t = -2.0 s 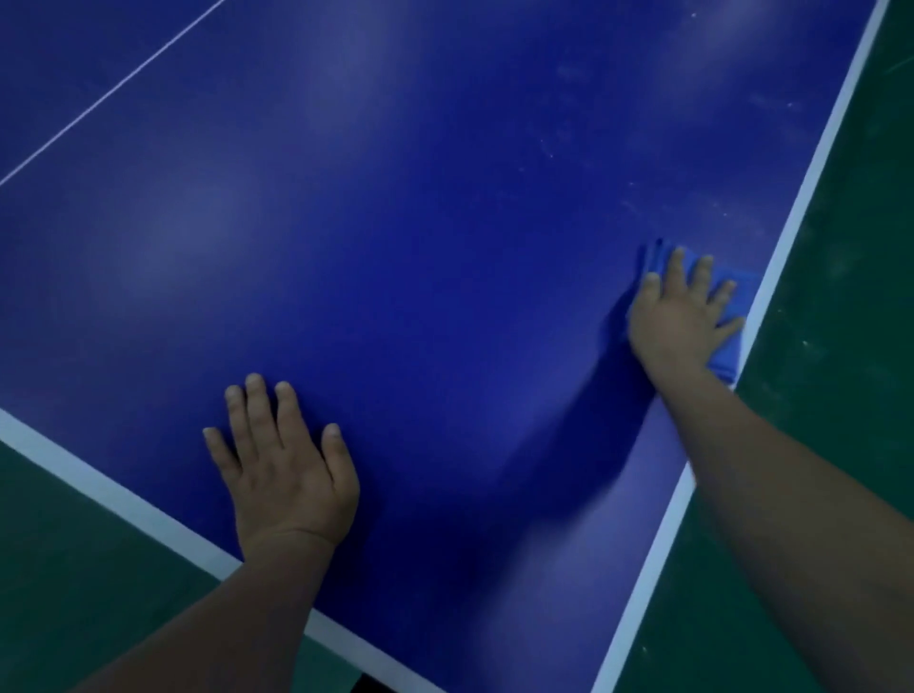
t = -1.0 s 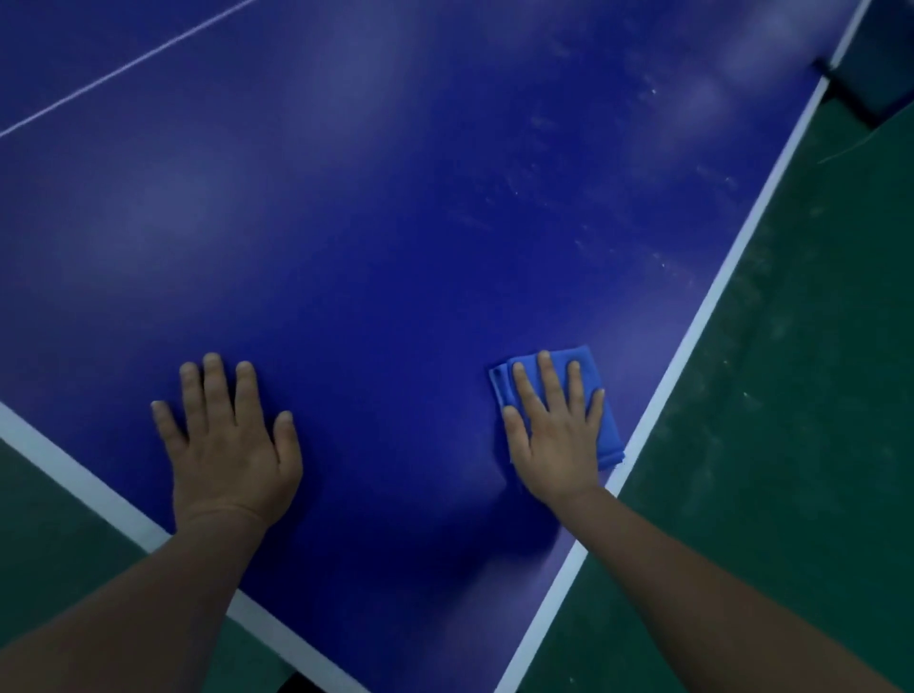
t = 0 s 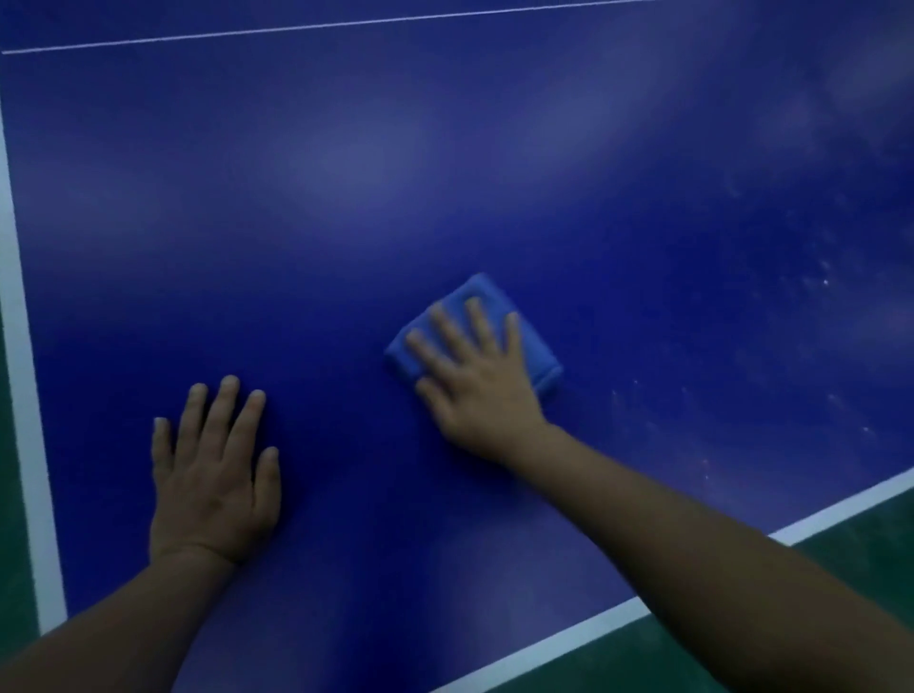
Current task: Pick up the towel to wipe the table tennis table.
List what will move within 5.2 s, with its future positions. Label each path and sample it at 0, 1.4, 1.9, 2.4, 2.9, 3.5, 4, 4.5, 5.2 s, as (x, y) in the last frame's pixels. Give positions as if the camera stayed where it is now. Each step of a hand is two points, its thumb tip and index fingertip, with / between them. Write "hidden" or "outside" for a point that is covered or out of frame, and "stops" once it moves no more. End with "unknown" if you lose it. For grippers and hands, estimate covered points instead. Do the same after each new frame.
folded blue towel: (476, 351) (633, 476) (608, 510) (667, 512) (727, 494) (770, 504) (769, 470) (840, 333) (911, 417)
left hand: (268, 448)/(249, 397) (266, 449)/(249, 390) (266, 442)/(246, 389) (270, 442)/(250, 390) (401, 531)/(397, 465) (398, 523)/(394, 458) (394, 522)/(380, 461) (632, 482)/(587, 424) (622, 477)/(578, 426)
right hand: (424, 381)/(418, 335) (586, 447)/(612, 407) (561, 491)/(572, 441) (619, 489)/(637, 443) (682, 466)/(700, 425) (728, 470)/(755, 435) (723, 440)/(747, 403) (801, 317)/(815, 285) (872, 389)/(889, 358)

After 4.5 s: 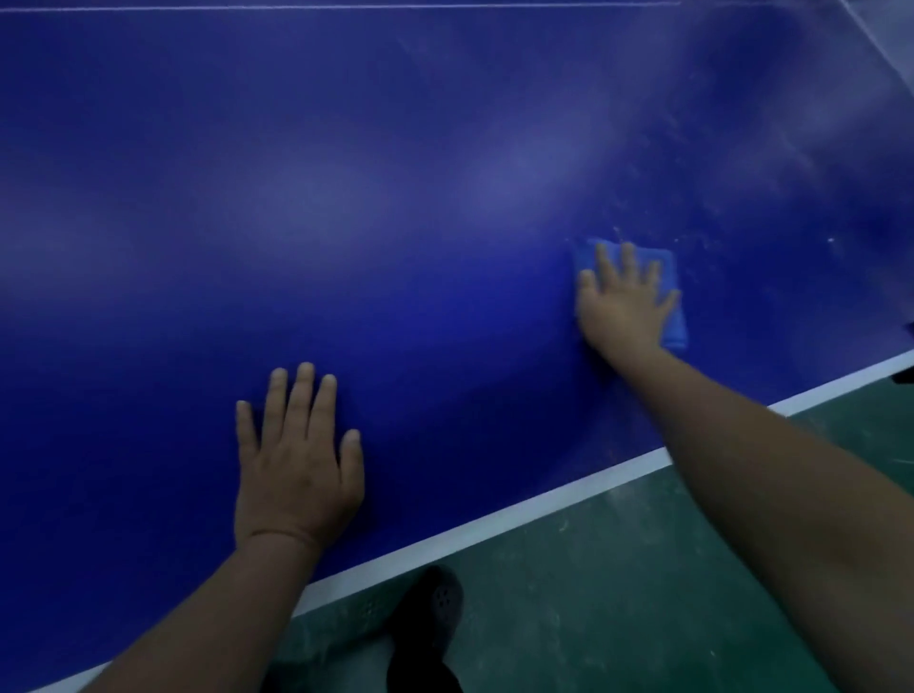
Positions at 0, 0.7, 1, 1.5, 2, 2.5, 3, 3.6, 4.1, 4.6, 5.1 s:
folded blue towel: (630, 293) (703, 374) (670, 393) (645, 354) (447, 281) (484, 250) (533, 286) (581, 381) (539, 409) (554, 333) (478, 180)
left hand: (350, 428)/(324, 373) (349, 426)/(323, 379) (348, 426)/(322, 379) (347, 426)/(321, 379) (348, 426)/(324, 382) (346, 429)/(324, 384) (348, 431)/(324, 386) (352, 428)/(324, 386) (353, 424)/(327, 377) (354, 423)/(328, 385) (338, 211)/(294, 185)
right hand: (587, 277)/(605, 248) (661, 346)/(681, 317) (625, 392)/(622, 354) (598, 354)/(596, 316) (402, 304)/(390, 267) (441, 266)/(434, 232) (488, 301)/(485, 265) (532, 391)/(533, 348) (488, 422)/(489, 377) (502, 332)/(506, 294) (435, 189)/(427, 160)

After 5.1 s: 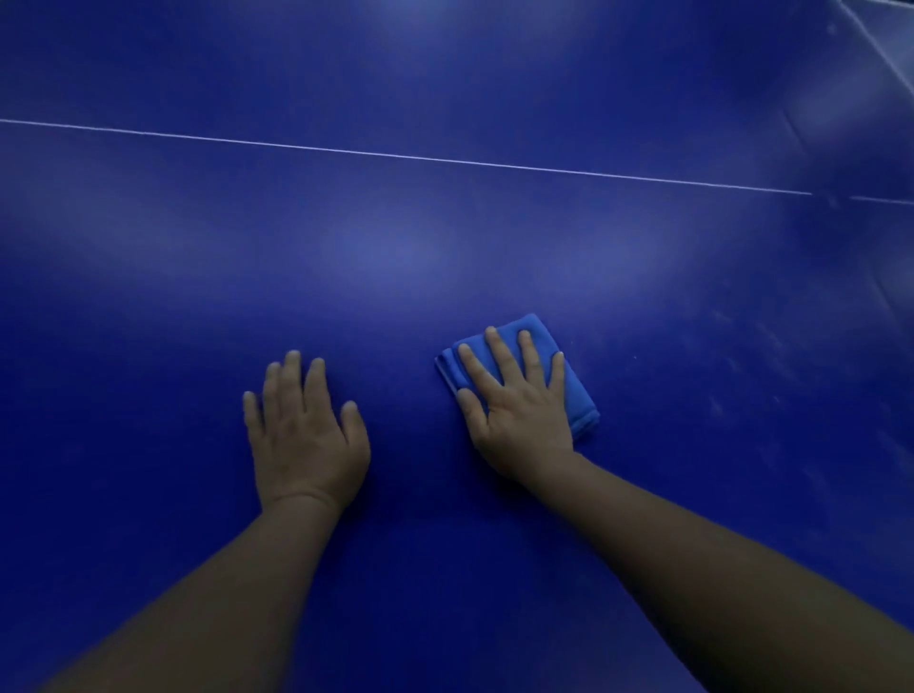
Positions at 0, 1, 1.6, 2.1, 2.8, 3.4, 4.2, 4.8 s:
folded blue towel: (517, 387) (466, 277) (610, 204) (672, 222) (573, 309) (588, 416) (564, 370) (407, 526)
left hand: (346, 403)/(311, 360) (351, 405)/(326, 366) (350, 404)/(325, 368) (351, 403)/(324, 367) (352, 400)/(324, 365) (352, 400)/(323, 362) (355, 398)/(311, 351) (209, 609)/(188, 551)
right hand: (464, 390)/(467, 347) (419, 274)/(426, 242) (580, 182)/(599, 169) (643, 196)/(665, 186) (535, 331)/(519, 295) (570, 459)/(534, 428) (512, 368)/(515, 325) (370, 589)/(340, 543)

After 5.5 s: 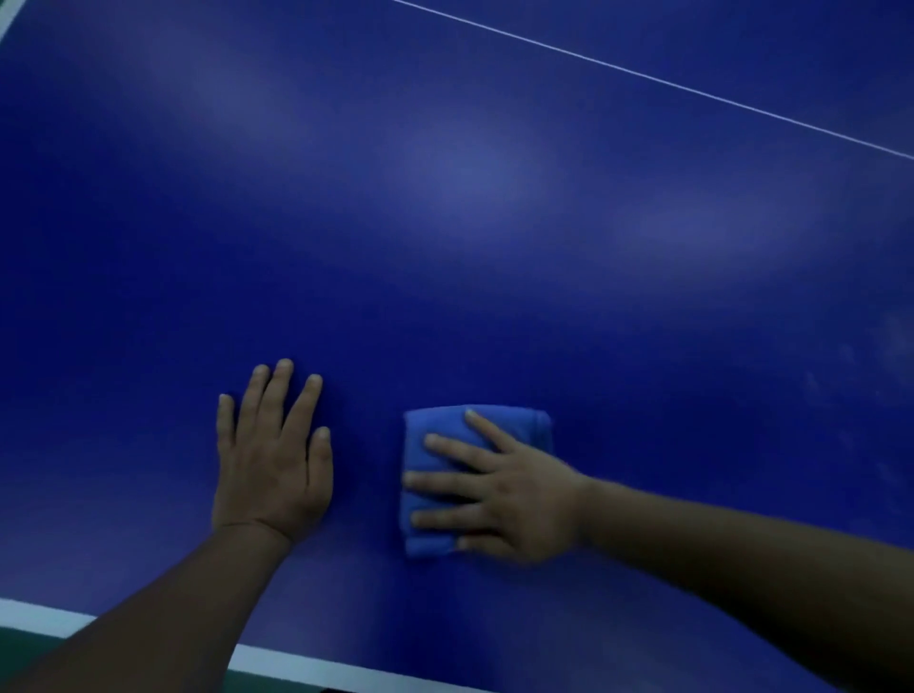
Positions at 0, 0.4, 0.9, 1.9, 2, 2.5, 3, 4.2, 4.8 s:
folded blue towel: (474, 480) (601, 356) (632, 462) (773, 674) (742, 662) (784, 384) (829, 205) (808, 154) outside
left hand: (318, 426)/(305, 380) (324, 427)/(308, 376) (285, 526)/(278, 461) (384, 630)/(372, 552) (402, 630)/(387, 551) (673, 410)/(650, 357) (711, 327)/(682, 284) (692, 332)/(665, 294) (696, 329)/(665, 293)
right hand: (460, 529)/(421, 500) (550, 343)/(569, 300) (576, 438)/(603, 395) (722, 628)/(755, 588) (682, 620)/(712, 572) (740, 363)/(755, 323) (794, 185)/(802, 156) (772, 141)/(776, 113) (885, 183)/(896, 153)

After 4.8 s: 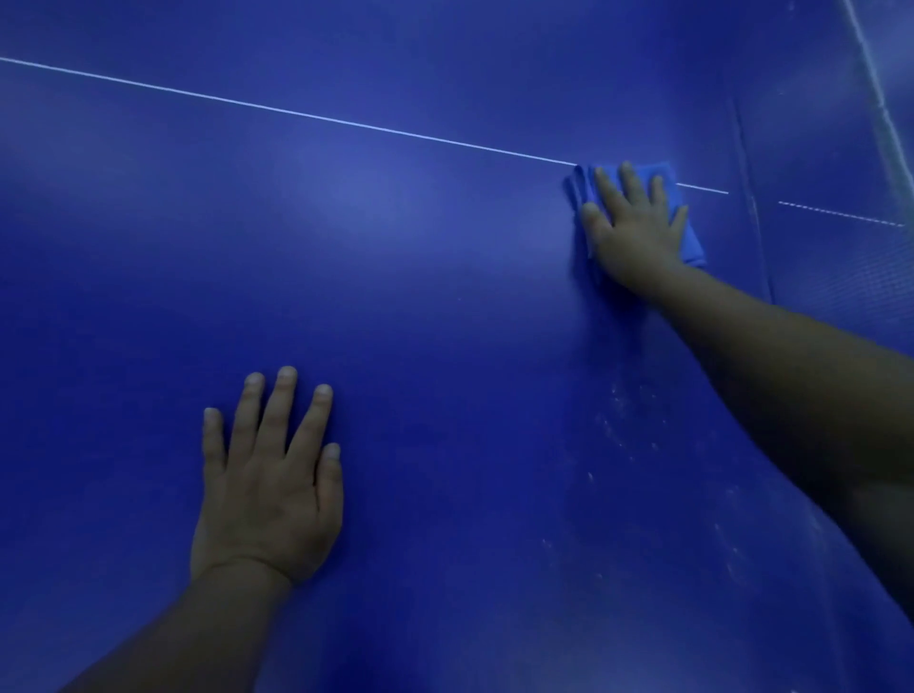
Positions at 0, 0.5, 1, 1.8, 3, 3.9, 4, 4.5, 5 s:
folded blue towel: (636, 219) (602, 301) (569, 457) (582, 613) outside outside outside outside outside
left hand: (328, 446)/(311, 391) (329, 445)/(312, 388) (329, 445)/(311, 387) (332, 450)/(313, 385) outside/(280, 648) outside/(276, 653) outside/(278, 652) outside/(276, 655) (352, 665)/(360, 612)
right hand: (588, 206)/(599, 169) (552, 298)/(550, 251) (525, 506)/(495, 457) (515, 617)/(519, 545) outside outside outside outside outside

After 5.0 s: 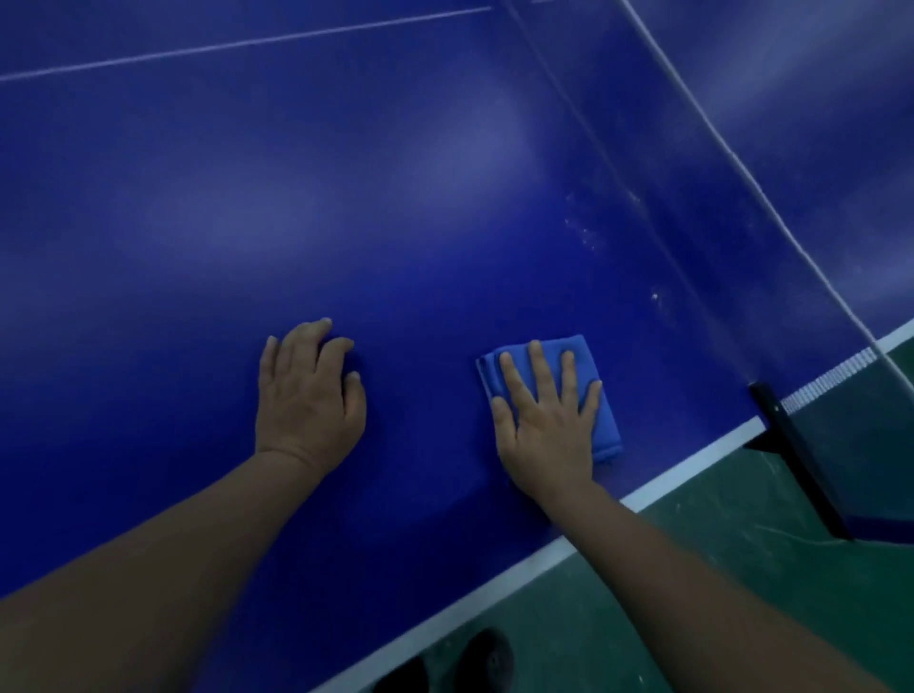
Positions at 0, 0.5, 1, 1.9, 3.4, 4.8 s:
folded blue towel: (550, 404) (497, 224) (418, 50) (500, 47) (503, 101) (506, 101)
left hand: (348, 373)/(341, 349) (399, 209)/(378, 174) (396, 197)/(374, 177) (396, 202)/(374, 182) (395, 198)/(372, 178) (389, 200)/(376, 192)
right hand: (501, 400)/(511, 355) (451, 229)/(451, 195) (381, 53)/(374, 29) (459, 33)/(471, 15) (471, 118)/(457, 93) (466, 95)/(466, 69)

